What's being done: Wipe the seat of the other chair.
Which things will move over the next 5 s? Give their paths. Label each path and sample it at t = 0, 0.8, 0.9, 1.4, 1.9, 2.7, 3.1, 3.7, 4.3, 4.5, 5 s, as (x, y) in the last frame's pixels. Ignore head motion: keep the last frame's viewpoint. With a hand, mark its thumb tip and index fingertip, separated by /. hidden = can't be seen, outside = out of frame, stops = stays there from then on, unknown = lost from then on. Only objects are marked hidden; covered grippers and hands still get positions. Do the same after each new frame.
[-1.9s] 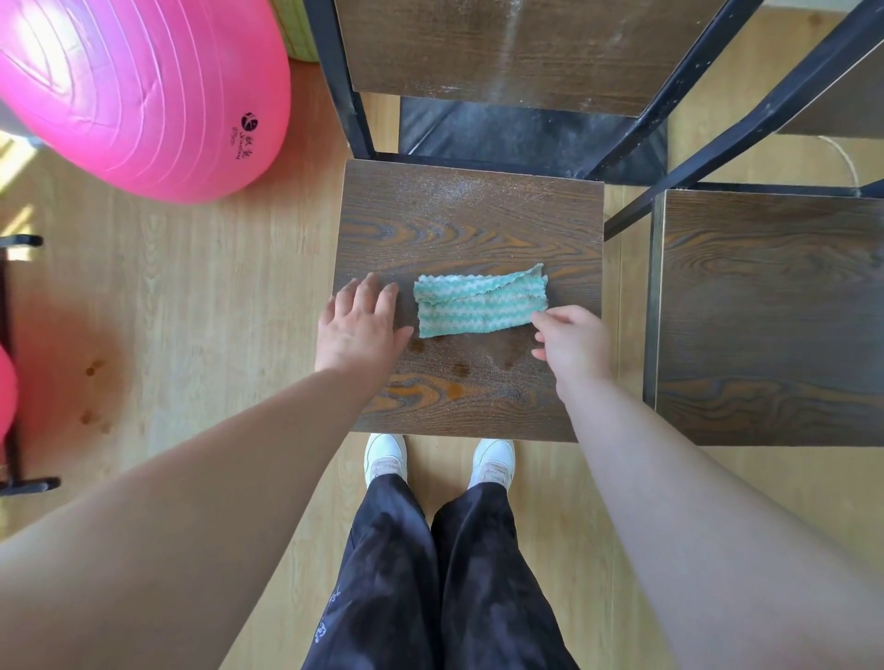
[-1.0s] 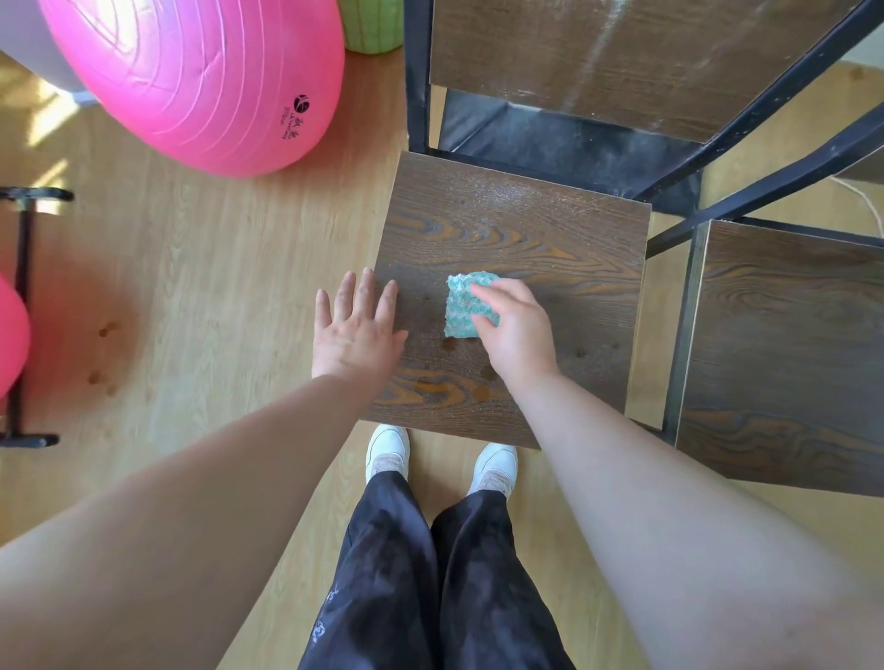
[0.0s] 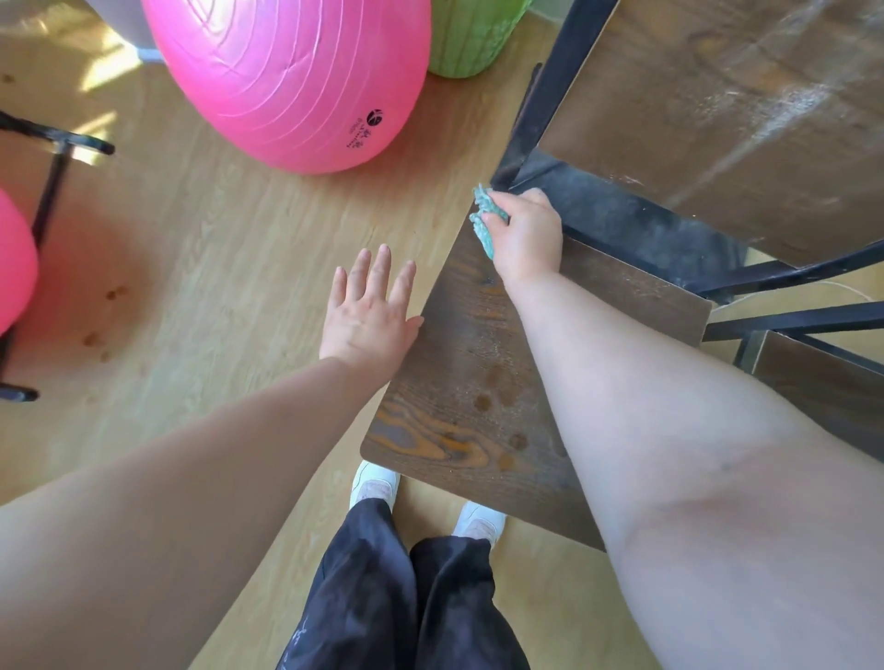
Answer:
teal and white cleaning cloth: (488, 221) (470, 230) (462, 246) (408, 359) (377, 441) (531, 223) (507, 224) (454, 353) (422, 464) (421, 472) (539, 324)
left hand: (417, 307)/(405, 251) (390, 288)/(382, 235) (388, 295)/(379, 241) (358, 341)/(351, 288) (342, 388)/(331, 335) (439, 279)/(434, 228) (437, 264)/(432, 213) (405, 310)/(397, 258) (395, 381)/(392, 330) (402, 381)/(400, 330) (457, 326)/(457, 275)
right hand: (493, 209)/(495, 188) (482, 235)/(471, 212) (474, 250)/(464, 231) (418, 374)/(400, 343) (378, 449)/(362, 427) (544, 225)/(539, 198) (517, 234)/(509, 208) (467, 371)/(452, 338) (427, 473)/(417, 456) (444, 490)/(419, 468) (553, 341)/(539, 313)

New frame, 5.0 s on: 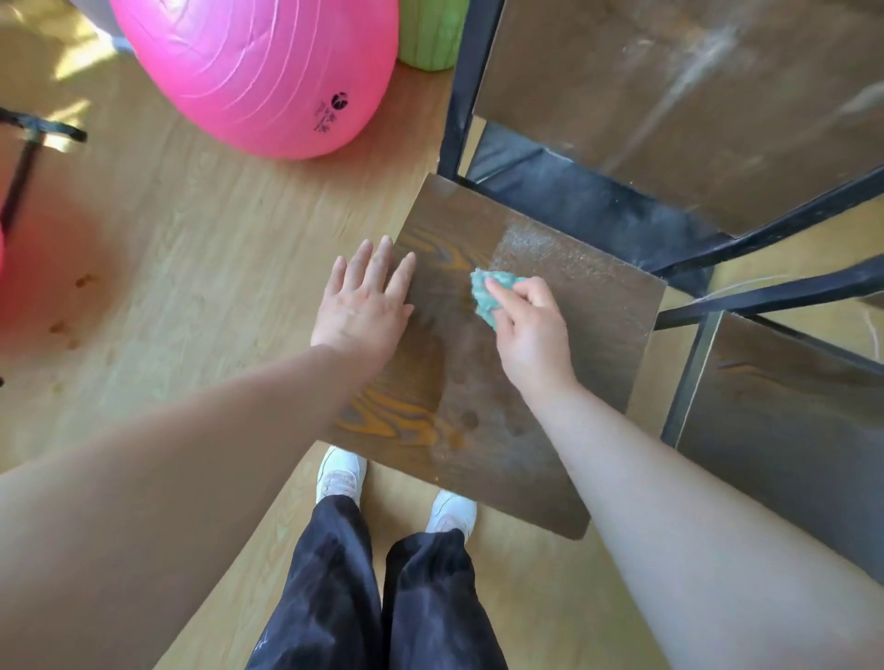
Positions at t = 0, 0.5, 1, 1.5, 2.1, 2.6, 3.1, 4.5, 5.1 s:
teal and white cleaning cloth: (489, 294) (514, 217) (485, 270) (430, 395) (441, 447) (589, 258) (589, 246) (457, 465) (585, 332)
left hand: (405, 295)/(406, 243) (410, 260)/(412, 211) (396, 271)/(397, 222) (380, 335)/(382, 284) (392, 368)/(397, 315) (457, 285)/(462, 235) (456, 256)/(463, 209) (450, 382)/(460, 334) (477, 343)/(487, 295)
right hand: (503, 312)/(490, 284) (510, 210)/(517, 207) (489, 276)/(490, 259) (436, 407)/(426, 390) (447, 461)/(439, 440) (604, 253)/(605, 250) (595, 251)/(595, 236) (453, 485)/(466, 488) (591, 337)/(589, 318)

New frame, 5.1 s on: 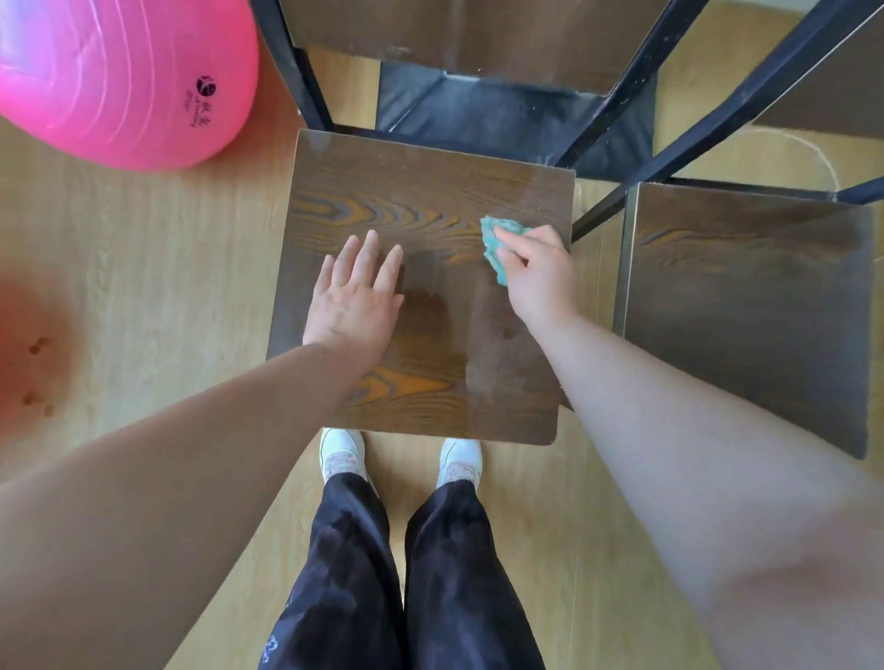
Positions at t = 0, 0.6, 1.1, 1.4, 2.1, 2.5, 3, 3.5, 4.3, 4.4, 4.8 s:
teal and white cleaning cloth: (499, 244) (511, 164) (471, 246) (459, 320) (452, 417) (531, 256) (545, 171) (530, 233) (490, 408) (490, 416) (524, 348)
left hand: (393, 286)/(389, 237) (418, 223)/(418, 176) (425, 273)/(425, 225) (415, 312)/(415, 264) (426, 366)/(427, 318) (459, 289)/(457, 238) (475, 240)/(476, 193) (469, 272)/(472, 227) (460, 369)/(464, 323) (460, 375)/(464, 328) (458, 349)/(461, 301)
right hand: (504, 248)/(499, 230) (517, 160)/(526, 148) (478, 255)/(472, 241) (459, 324)/(467, 330) (449, 434)/(458, 426) (538, 262)/(532, 241) (551, 173)/(558, 163) (537, 244)/(528, 228) (505, 422)/(484, 405) (503, 430)/(483, 413) (534, 360)/(520, 343)

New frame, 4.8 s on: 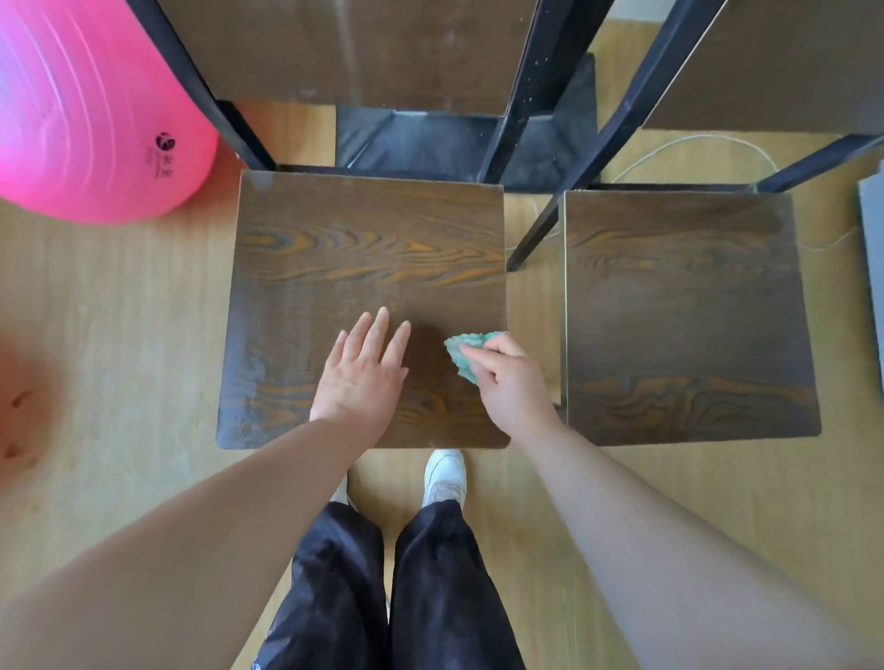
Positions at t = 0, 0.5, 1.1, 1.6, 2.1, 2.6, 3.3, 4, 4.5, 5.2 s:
teal and white cleaning cloth: (467, 354) (486, 188) (481, 249) (486, 395) (501, 421) (465, 415) (315, 418) (207, 426) (469, 239) (483, 190)
left hand: (400, 360)/(400, 313) (426, 277)/(424, 232) (422, 297)/(421, 253) (421, 374)/(421, 330) (396, 400)/(400, 356) (327, 372)/(331, 329) (219, 347)/(215, 302) (131, 360)/(117, 313) (298, 269)/(296, 223) (296, 259)/(292, 215)
right hand: (478, 365)/(463, 349) (498, 192)/(489, 180) (493, 258)/(481, 245) (500, 407)/(482, 394) (510, 432)/(505, 408) (473, 432)/(466, 403) (324, 430)/(315, 405) (218, 426)/(207, 409) (478, 226)/(482, 212) (486, 191)/(504, 184)

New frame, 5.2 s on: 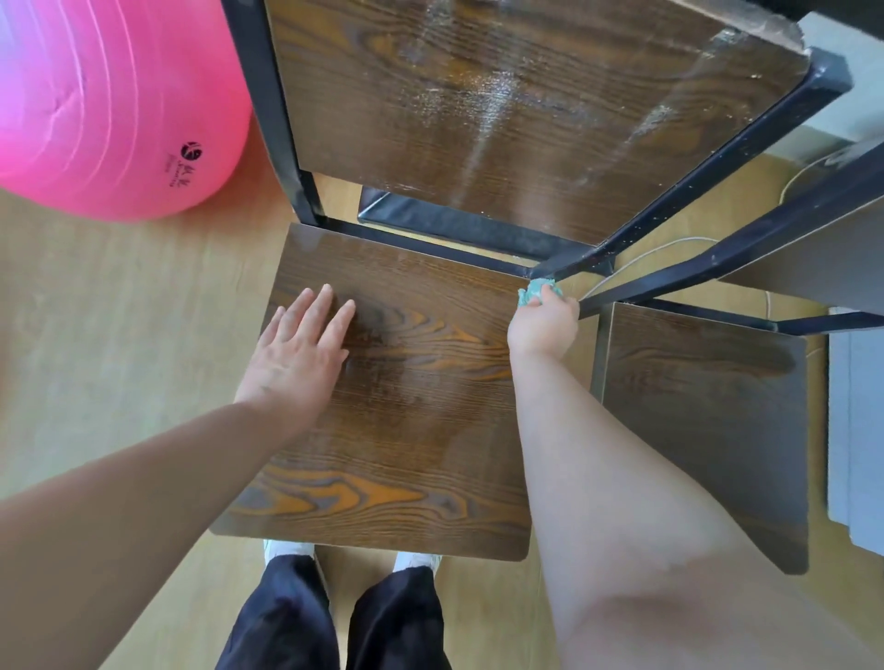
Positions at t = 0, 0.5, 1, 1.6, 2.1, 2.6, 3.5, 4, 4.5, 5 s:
teal and white cleaning cloth: (537, 292) (363, 249) (302, 241) (275, 314) (241, 470) (374, 422) (381, 313) (300, 359) (270, 531) (448, 458)
left hand: (339, 339)/(342, 290) (261, 340)/(257, 290) (183, 360)/(173, 307) (171, 383)/(163, 329) (156, 446)/(144, 389) (230, 429)/(227, 375) (239, 378)/(240, 324) (196, 408)/(191, 353) (214, 479)/(210, 422) (315, 462)/(314, 409)
right hand: (542, 295)/(557, 289) (364, 262)/(377, 232) (308, 254)/(310, 232) (279, 320)/(274, 293) (241, 487)/(241, 470) (376, 436)/(373, 406) (384, 304)/(395, 299) (312, 369)/(294, 354) (254, 553)/(296, 543) (458, 468)/(445, 440)

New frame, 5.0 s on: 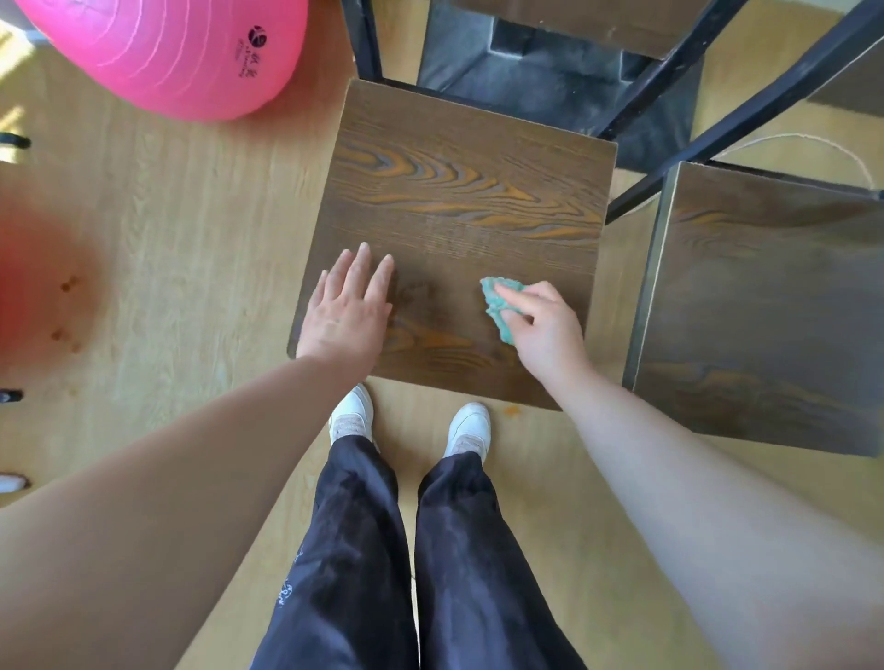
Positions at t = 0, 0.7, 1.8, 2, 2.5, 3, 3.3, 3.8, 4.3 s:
teal and white cleaning cloth: (501, 304) (567, 296) (324, 356) (335, 361) (564, 389) (549, 374) (485, 356) (322, 343) (239, 287)
left hand: (379, 296)/(378, 249) (422, 292)/(431, 246) (315, 276)/(328, 228) (337, 270)/(352, 222) (450, 270)/(463, 226) (438, 250)/(450, 206) (374, 244)/(385, 198) (254, 237)/(261, 187) (118, 202)/(113, 138)
right hand: (510, 313)/(499, 288) (572, 308)/(571, 281) (333, 375)/(324, 340) (346, 372)/(339, 342) (574, 394)/(578, 367) (555, 385)/(561, 361) (488, 368)/(492, 339) (329, 360)/(326, 330) (244, 286)/(242, 257)

